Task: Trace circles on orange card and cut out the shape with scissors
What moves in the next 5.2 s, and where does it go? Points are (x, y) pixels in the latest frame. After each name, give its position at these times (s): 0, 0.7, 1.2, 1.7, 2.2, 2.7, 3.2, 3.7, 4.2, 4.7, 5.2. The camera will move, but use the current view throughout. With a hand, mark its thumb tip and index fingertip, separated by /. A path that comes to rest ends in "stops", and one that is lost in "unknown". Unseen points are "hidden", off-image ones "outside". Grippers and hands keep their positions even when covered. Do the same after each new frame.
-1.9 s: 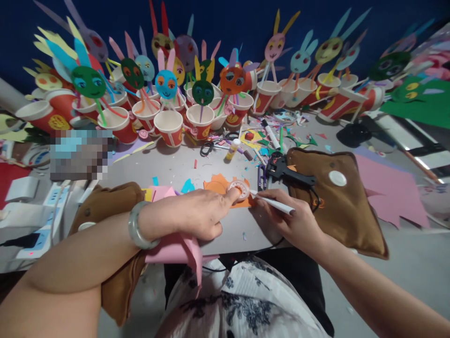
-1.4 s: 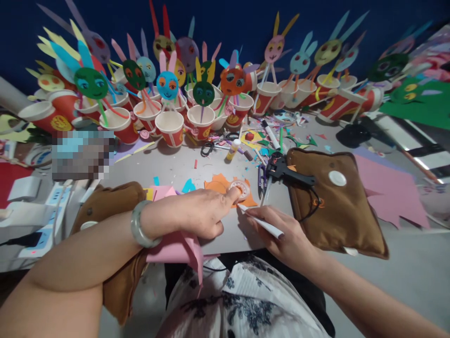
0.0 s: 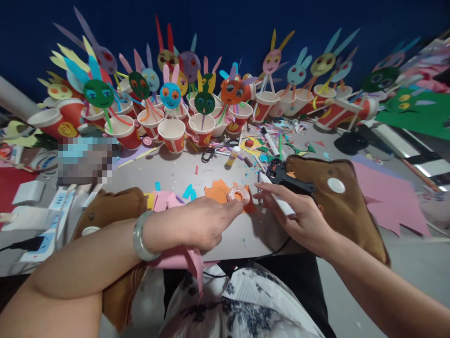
white marker pen: (277, 196) (311, 166) (399, 143) (321, 126) (301, 123) (278, 120) (275, 194) (248, 203) (236, 203) (232, 203) (237, 202)
clear tape roll: (238, 195) (267, 171) (341, 135) hidden hidden hidden (289, 135) stops
small red cap: (247, 143) (247, 143) (247, 143) (247, 143) (247, 143) (247, 167) (247, 207) (225, 209) (218, 210) stops
left hand: (216, 229)/(239, 212) (224, 191)/(233, 185) (218, 179)/(223, 171) (216, 173)/(217, 163) (215, 170)/(215, 158) (219, 179)/(221, 177) (199, 206)/(197, 209) (190, 211)/(198, 212) (190, 215)/(194, 216) unknown
right hand: (265, 200)/(255, 190) (267, 186)/(285, 165) (332, 148)/(383, 124) (297, 135)/(317, 123) (257, 145)/(258, 131) (264, 137)/(265, 123) (246, 212)/(260, 195) (232, 212)/(237, 205) (220, 215)/(227, 204) (214, 218)/(222, 204) (215, 216)/(229, 202)

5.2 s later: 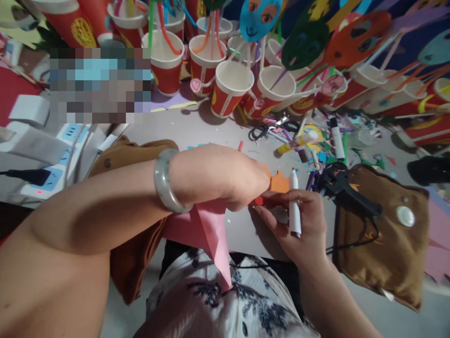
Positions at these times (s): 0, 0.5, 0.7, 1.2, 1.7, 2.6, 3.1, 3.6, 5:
white marker pen: (295, 203) (290, 202) (290, 202) (289, 202) (292, 203) (305, 224) (313, 233) (298, 226) (296, 238)
orange card piece: (276, 182) (276, 184) (277, 184) (278, 183) (279, 183) (306, 192) stops
right hand: (255, 209)/(280, 198) (250, 208)/(276, 198) (252, 206)/(276, 198) (254, 205)/(273, 199) (260, 207)/(273, 199) (284, 228)/(279, 211) (286, 218)/(287, 216) (279, 215)/(274, 213) (276, 227)/(272, 223)

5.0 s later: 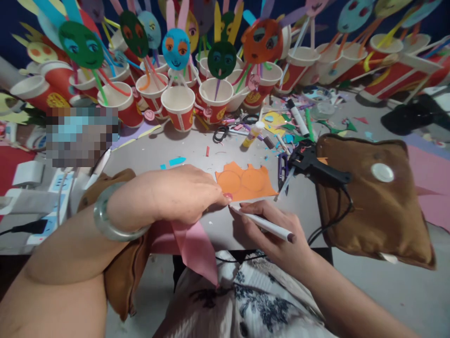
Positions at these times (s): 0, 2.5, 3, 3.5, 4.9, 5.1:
white marker pen: (264, 223) (213, 168) (215, 174) (245, 154) (348, 197) (336, 193)
small red cap: (228, 197) hidden hidden (228, 198) (295, 199) (289, 195)
right hand: (246, 217)/(243, 214) (219, 184)/(222, 186) (218, 187)/(221, 191) (230, 166)/(222, 171) (298, 206)/(305, 189) (293, 202)/(298, 189)

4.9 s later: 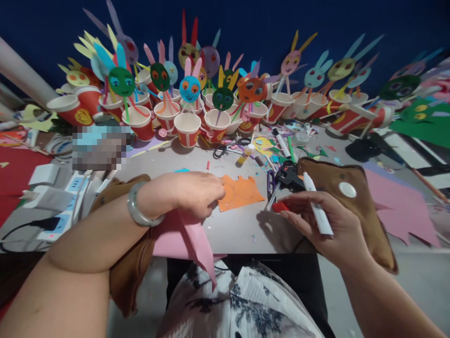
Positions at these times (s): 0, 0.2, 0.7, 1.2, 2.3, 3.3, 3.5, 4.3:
white marker pen: (317, 204) (308, 201) (305, 203) (293, 200) (282, 197) (252, 199) (252, 198) (256, 198)
small red cap: (280, 207) (276, 203) (275, 202) (266, 202) (257, 199) (233, 201) stops
left hand: (211, 205)/(208, 208) (209, 208)/(212, 209) (207, 210)/(208, 210) (204, 212)/(207, 212) (204, 210)/(205, 211) (202, 208)/(206, 212) stops
right hand: (282, 212)/(287, 198) (278, 209)/(282, 198) (277, 209)/(279, 199) (269, 208)/(268, 199) (260, 204)/(258, 195) (238, 207)/(235, 201) stops

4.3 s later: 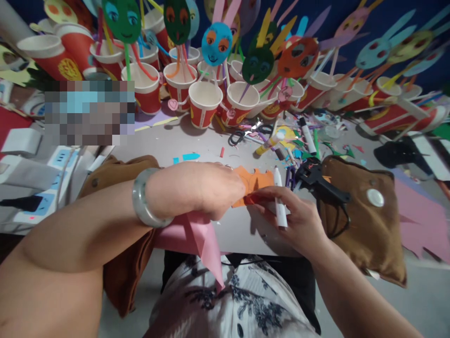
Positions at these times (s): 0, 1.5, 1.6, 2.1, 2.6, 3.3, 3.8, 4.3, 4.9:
white marker pen: (280, 198) (364, 205) (364, 204) (310, 191) (303, 189) (299, 190) (297, 189) (342, 199) (352, 212)
small red cap: (249, 199) (309, 197) (310, 197) (274, 195) (271, 192) (269, 193) (275, 193) (282, 194) (273, 191)
left hand: (215, 201)/(218, 207) (214, 175)/(215, 183) (216, 176)/(216, 184) (223, 205)/(232, 206) (220, 209)/(228, 209) (220, 214)/(226, 215) (248, 215)/(256, 215) (245, 211)/(249, 217) (239, 212)/(236, 213)
right hand: (257, 205)/(256, 197) (314, 204)/(326, 191) (314, 204)/(326, 192) (286, 197)/(284, 191) (277, 194)/(277, 189) (273, 195)/(275, 190) (276, 195)/(276, 187) (319, 202)/(313, 187) (330, 206)/(315, 184)

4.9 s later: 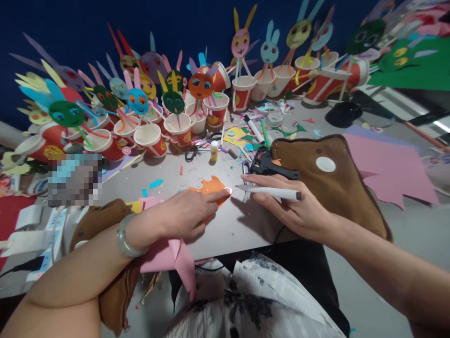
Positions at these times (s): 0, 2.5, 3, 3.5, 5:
white marker pen: (271, 192) (256, 199) (256, 199) (256, 200) (249, 195)
right hand: (255, 193)/(242, 177) (259, 194)/(247, 201) unknown

